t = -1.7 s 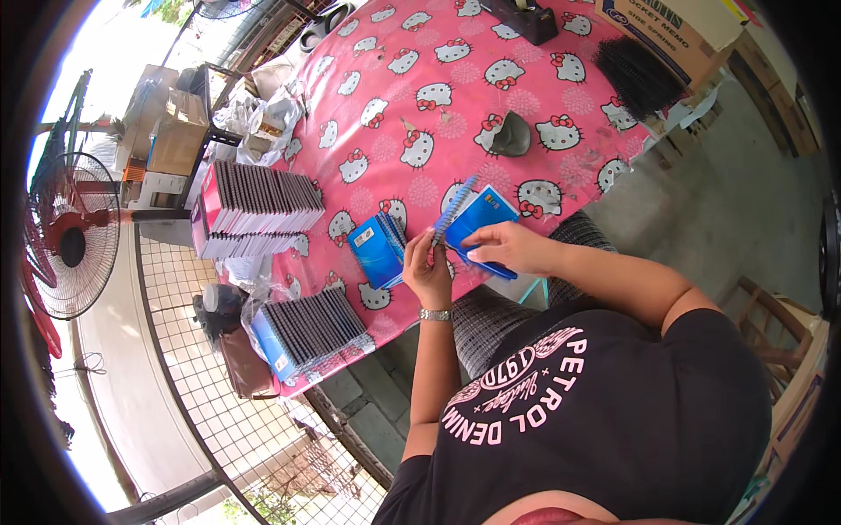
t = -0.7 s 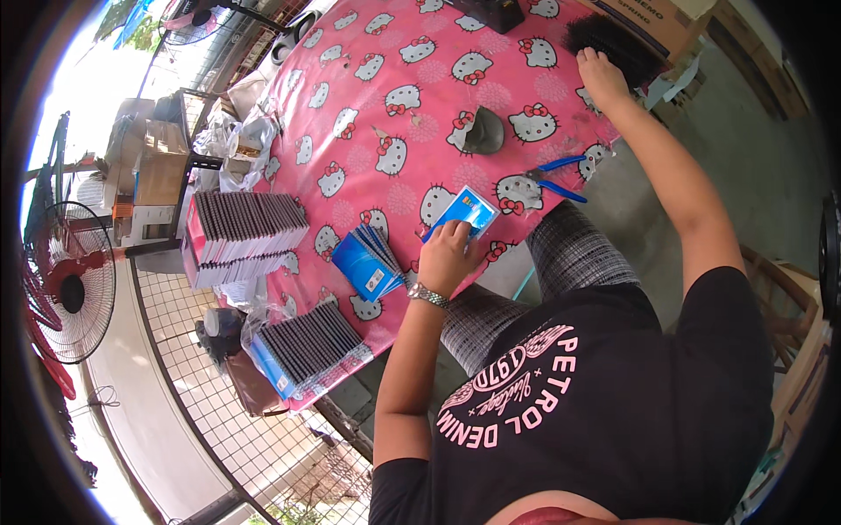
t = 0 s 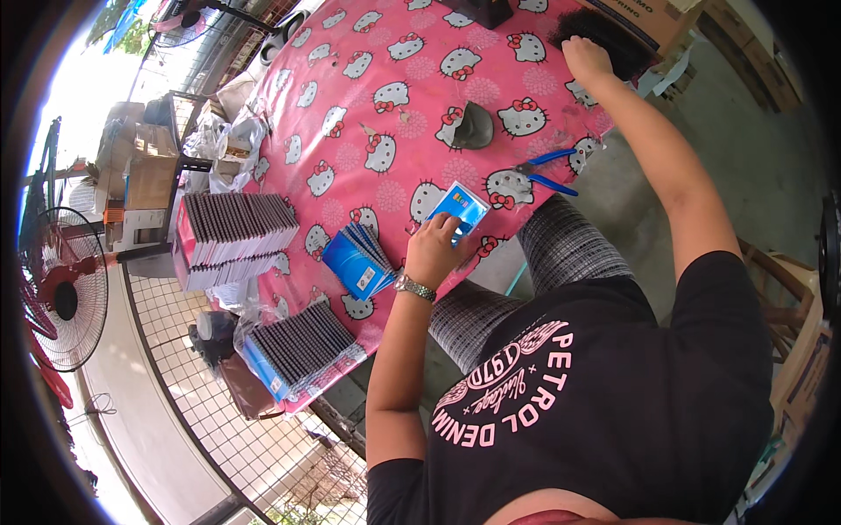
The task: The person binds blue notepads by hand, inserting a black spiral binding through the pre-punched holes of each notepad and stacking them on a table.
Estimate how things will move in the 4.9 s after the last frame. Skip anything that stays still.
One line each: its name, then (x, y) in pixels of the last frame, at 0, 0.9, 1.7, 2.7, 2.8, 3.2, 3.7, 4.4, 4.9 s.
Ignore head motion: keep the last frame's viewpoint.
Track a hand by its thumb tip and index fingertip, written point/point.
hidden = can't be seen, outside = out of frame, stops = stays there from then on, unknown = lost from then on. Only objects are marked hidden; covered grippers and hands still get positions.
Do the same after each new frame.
blue notepad with punched holes: (453, 215) (452, 218) (450, 211) (440, 222) (441, 228) (446, 223) (446, 226) (446, 221) (443, 217)
black spiral binding coil: (562, 42) (495, 212) (480, 205) (470, 210) (469, 211) (464, 213) (460, 222) (459, 218) (458, 211)
left hand: (465, 238)/(459, 223) (460, 229)/(459, 220) (449, 226)/(447, 217) (427, 229)/(424, 210) (440, 227)/(435, 209) (449, 232)/(448, 217) (450, 236)/(445, 225) (450, 234)/(443, 223) (449, 224)/(446, 214)
right hand: (571, 51)/(571, 49) (507, 218)/(493, 213) (489, 218)/(481, 208) (479, 207)/(465, 189) (460, 229)/(450, 200) (474, 213)/(461, 205) (475, 225)/(463, 215) (473, 216)/(460, 209) (473, 207)/(457, 203)

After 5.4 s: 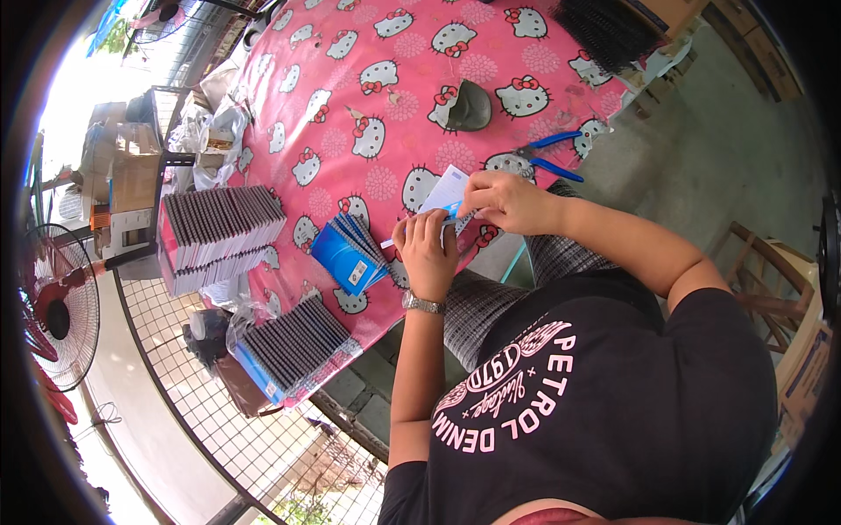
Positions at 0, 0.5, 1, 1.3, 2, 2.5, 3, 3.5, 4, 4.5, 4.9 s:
blue notepad with punched holes: (442, 217) (443, 203) (433, 213) (432, 223) (433, 231) (445, 212) (439, 195) (438, 197) (408, 206) (339, 257) (339, 257)
unbound blue notepad with white pages: (447, 197) (447, 197) (447, 197) (447, 197) (447, 197) (447, 197) (447, 197) (447, 197) (447, 197) (448, 213) (446, 228)
blue-handled cutting pliers: (547, 154) (547, 154) (547, 154) (547, 154) (547, 154) (547, 154) (547, 154) (455, 244) (444, 251) (550, 148) (550, 148)
dark grey stone: (469, 106) (469, 106) (469, 106) (457, 142) (456, 207) (419, 198) (480, 106) (472, 110) stops
black spiral binding coil: (451, 219) (454, 199) (447, 194) (442, 220) (442, 215) (442, 212) (428, 192) (426, 187) (389, 207) (354, 244) (354, 244)
left hand: (448, 223)/(445, 212) (451, 211)/(442, 198) (452, 214)/(445, 205) (449, 224)/(432, 215) (447, 226)/(425, 212) (420, 230)/(404, 220) (413, 220)/(409, 216) (416, 229)/(411, 222) (390, 248)/(385, 243) (360, 266)/(348, 266) (415, 247)/(410, 240)
right hand: (482, 215)/(464, 210) (466, 204)/(446, 183) (451, 179)/(438, 157) (462, 165)/(449, 145) (466, 221)/(447, 210) (434, 226)/(417, 215) (490, 131)/(482, 85) (463, 251)/(445, 218) (448, 254)/(439, 239) (477, 207)/(457, 184) (475, 207)/(464, 203)

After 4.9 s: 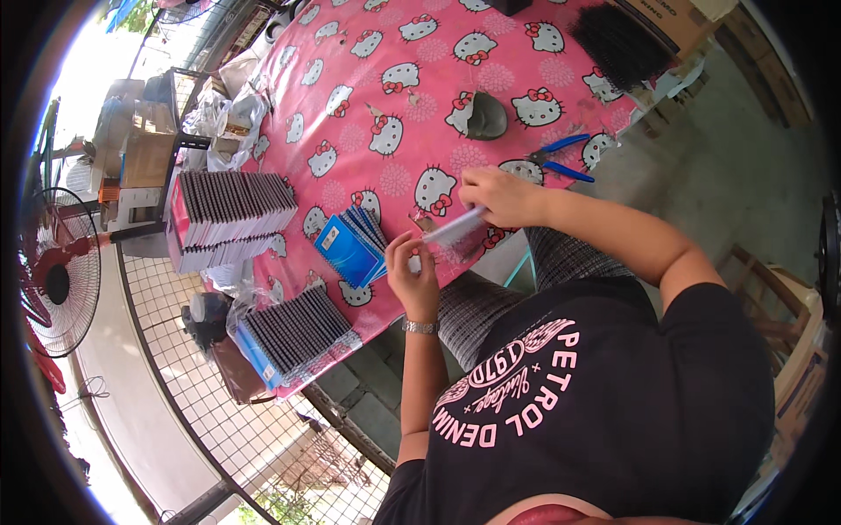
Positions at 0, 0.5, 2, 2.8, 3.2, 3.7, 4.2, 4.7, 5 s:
unbound blue notepad with white pages: (455, 226) (481, 25) (487, 36) stops
small pile of blue spiral notepads: (353, 247) (353, 247) (529, 212) (325, 300) (245, 357) (247, 351) hidden hidden hidden
tall stack of blue spiral notepads: (290, 336) (290, 336) (290, 336) (290, 336) (290, 336) (290, 336) (277, 337) (288, 313) (303, 284)
left hand: (422, 245)/(418, 238) (327, 285)/(322, 280) (517, 232)/(511, 173) (311, 315)/(306, 280) (231, 362)/(235, 347) (234, 359)/(241, 345) (282, 349)/(288, 330) (309, 316)/(314, 297) (324, 285)/(336, 264)
right hand: (483, 210)/(472, 206) (498, 30)/(491, 20) (531, 235)/(558, 177) (341, 303)/(329, 230) (245, 365)/(246, 320) (229, 351)/(253, 296) (275, 301)/(300, 288) (326, 289)/(335, 296) (353, 260)/(355, 266)

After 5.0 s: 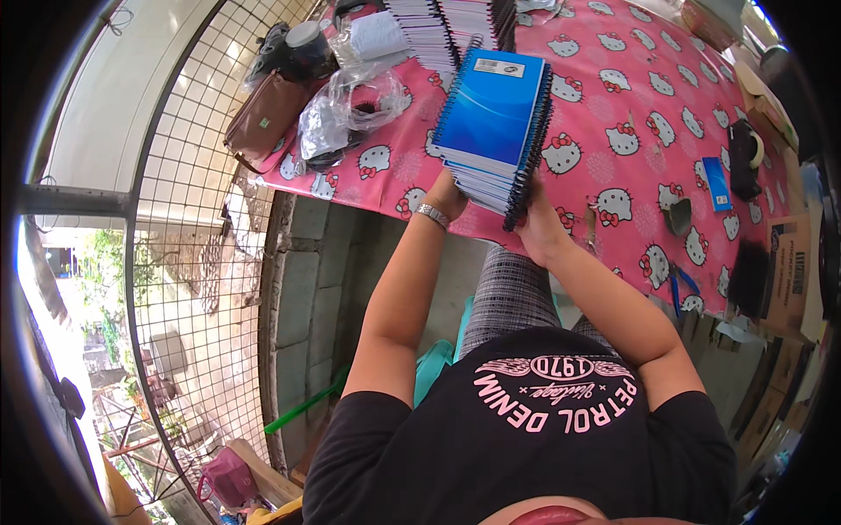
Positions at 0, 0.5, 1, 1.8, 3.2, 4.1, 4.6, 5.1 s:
blue-handled cutting pliers: (681, 285) (681, 285) (693, 288) (614, 196) (617, 195) (618, 204) (612, 202) (608, 206)
tall stack of blue spiral notepads: (494, 133) (517, 134) stops
clear plastic bag of black scraps: (347, 115) (347, 115) (365, 135) (390, 138) stops
left hand: (467, 149)/(487, 149) (446, 125)/(438, 112) (374, 169)/(369, 166) (520, 185)/(507, 184) (505, 185)/(509, 195) (494, 189)/(494, 196) (494, 191)/(500, 198) (496, 197)/(498, 201)
right hand: (538, 171)/(509, 171) (576, 191)/(568, 176) (640, 281)/(664, 243) (593, 183)/(578, 150) (587, 172)/(586, 165) (588, 179)/(584, 174) (585, 183)/(582, 176) (582, 188)/(579, 182)

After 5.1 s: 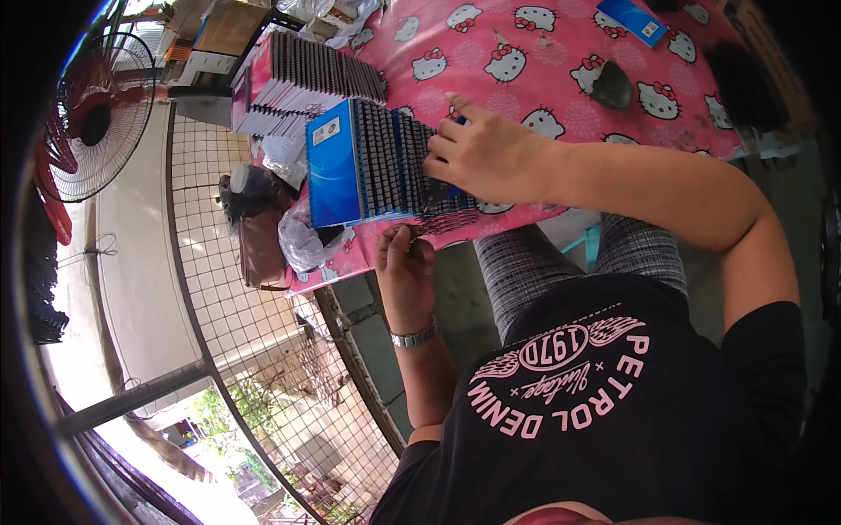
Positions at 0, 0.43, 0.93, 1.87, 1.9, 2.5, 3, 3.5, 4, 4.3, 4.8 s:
blue-handled cutting pliers: (435, 189) (442, 183) (445, 188) (456, 187) (457, 187) (458, 195) (445, 201) (448, 203) (449, 205) (464, 195) (465, 196)
left hand: (398, 227)/(402, 228) (412, 225)/(405, 226) (412, 224)/(411, 223) (424, 229)/(418, 223) (424, 229)/(417, 223) (435, 225)/(429, 224) (434, 227)/(426, 225) (432, 226)/(428, 223) (446, 227)/(440, 223) (434, 226)/(424, 221) (440, 224)/(427, 219)
right hand: (448, 168)/(444, 163) (455, 165)/(453, 160) (457, 170)/(454, 164) (468, 175)/(464, 171) (469, 172)/(464, 169) (467, 180)/(463, 173) (460, 185)/(459, 180) (463, 187)/(460, 180) (466, 187)/(466, 183) (472, 177)/(471, 175) (472, 180)/(470, 174)

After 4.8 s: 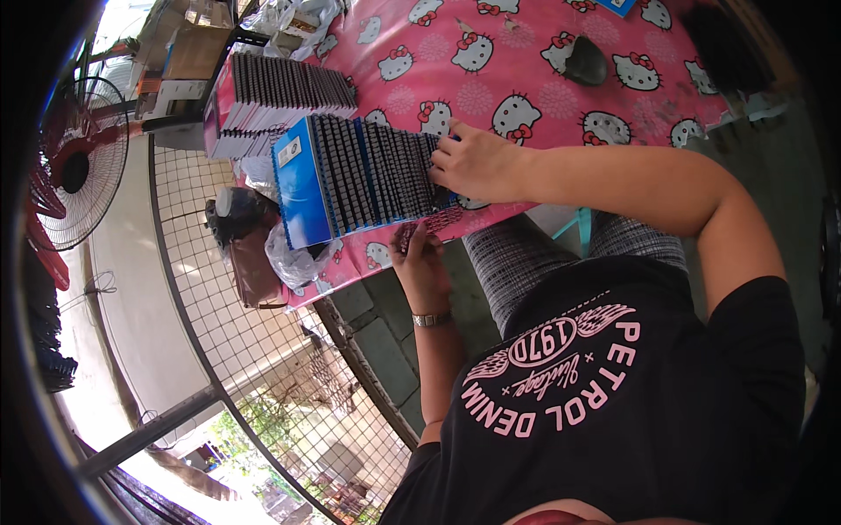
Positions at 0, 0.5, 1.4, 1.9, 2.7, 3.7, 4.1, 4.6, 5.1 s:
blue-handled cutting pliers: (444, 196) (447, 197) (451, 202) (456, 196) (460, 199) stops
left hand: (423, 226)/(410, 223) (428, 224)/(416, 221) (441, 220)/(424, 218) (433, 225)/(424, 223) (448, 218)/(431, 216) (447, 220)/(436, 220) (447, 218)/(439, 216) (455, 216)/(437, 213) (459, 215)/(438, 215)
right hand: (449, 179)/(446, 172) (452, 180)/(451, 175) (459, 185)/(461, 184) (460, 175)/(457, 172) (473, 186)/(476, 183) stops

